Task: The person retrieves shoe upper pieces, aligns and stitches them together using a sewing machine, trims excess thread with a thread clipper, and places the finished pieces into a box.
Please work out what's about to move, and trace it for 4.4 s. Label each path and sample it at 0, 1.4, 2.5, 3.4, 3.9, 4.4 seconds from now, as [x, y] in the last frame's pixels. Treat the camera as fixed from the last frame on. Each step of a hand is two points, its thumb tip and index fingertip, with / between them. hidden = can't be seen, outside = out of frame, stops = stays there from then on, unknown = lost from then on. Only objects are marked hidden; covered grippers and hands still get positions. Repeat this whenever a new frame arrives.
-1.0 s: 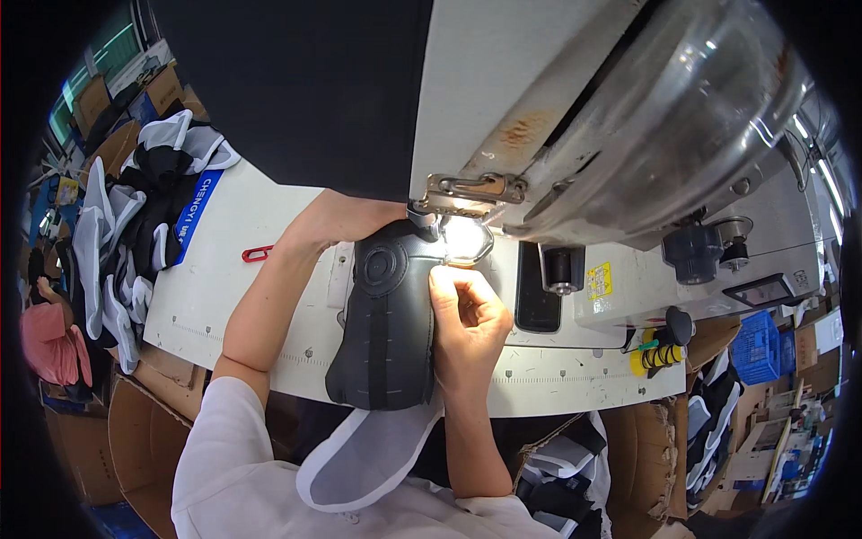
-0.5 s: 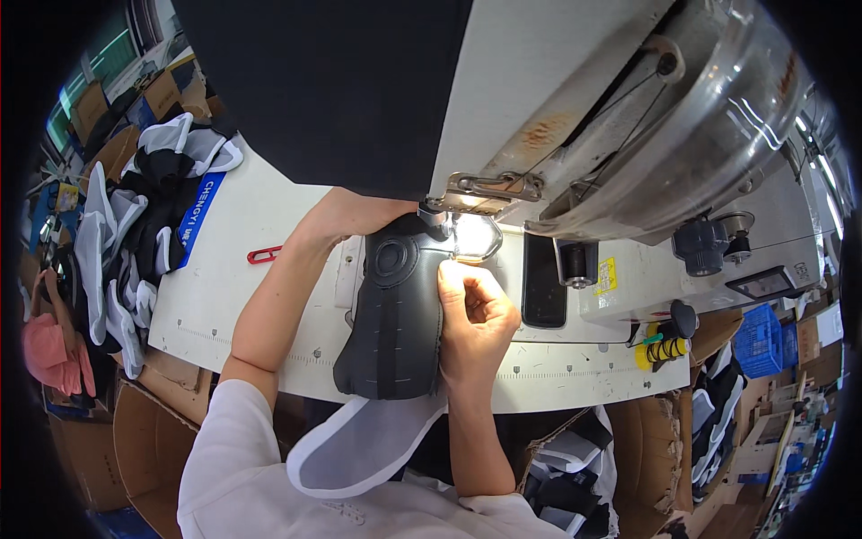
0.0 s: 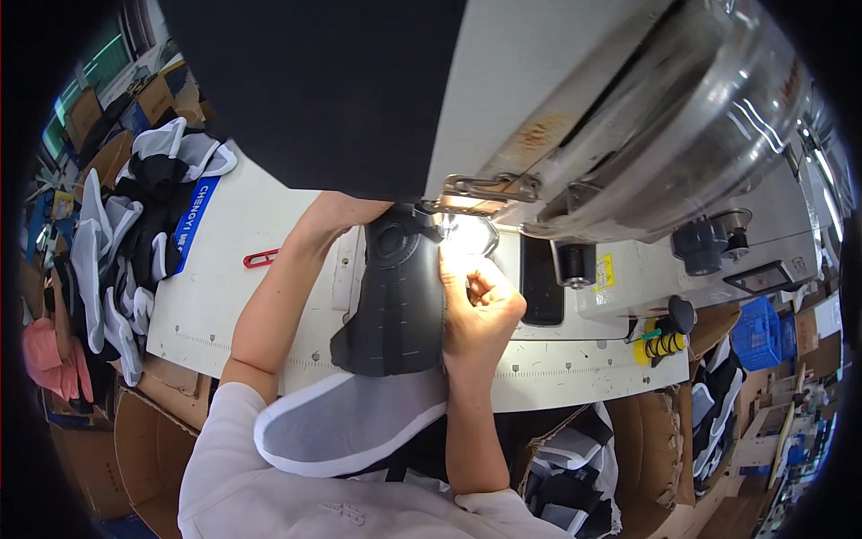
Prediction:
black and grey shoe upper with white trim: [393, 319] [442, 340] [482, 403] [551, 467] [562, 467] hidden
red thread clipper: [263, 259] [346, 377] [292, 377] [296, 280] [290, 284] [291, 287]
left hand: [408, 179]/[414, 162] [359, 367]/[353, 349] [304, 339]/[298, 320] [299, 286]/[289, 257] [301, 296]/[289, 265] [301, 294]/[290, 264]
right hand: [446, 261]/[443, 266] [416, 376]/[418, 372] [520, 412]/[524, 367] [531, 475]/[557, 474] [583, 452]/[593, 447] [531, 415]/[562, 397]

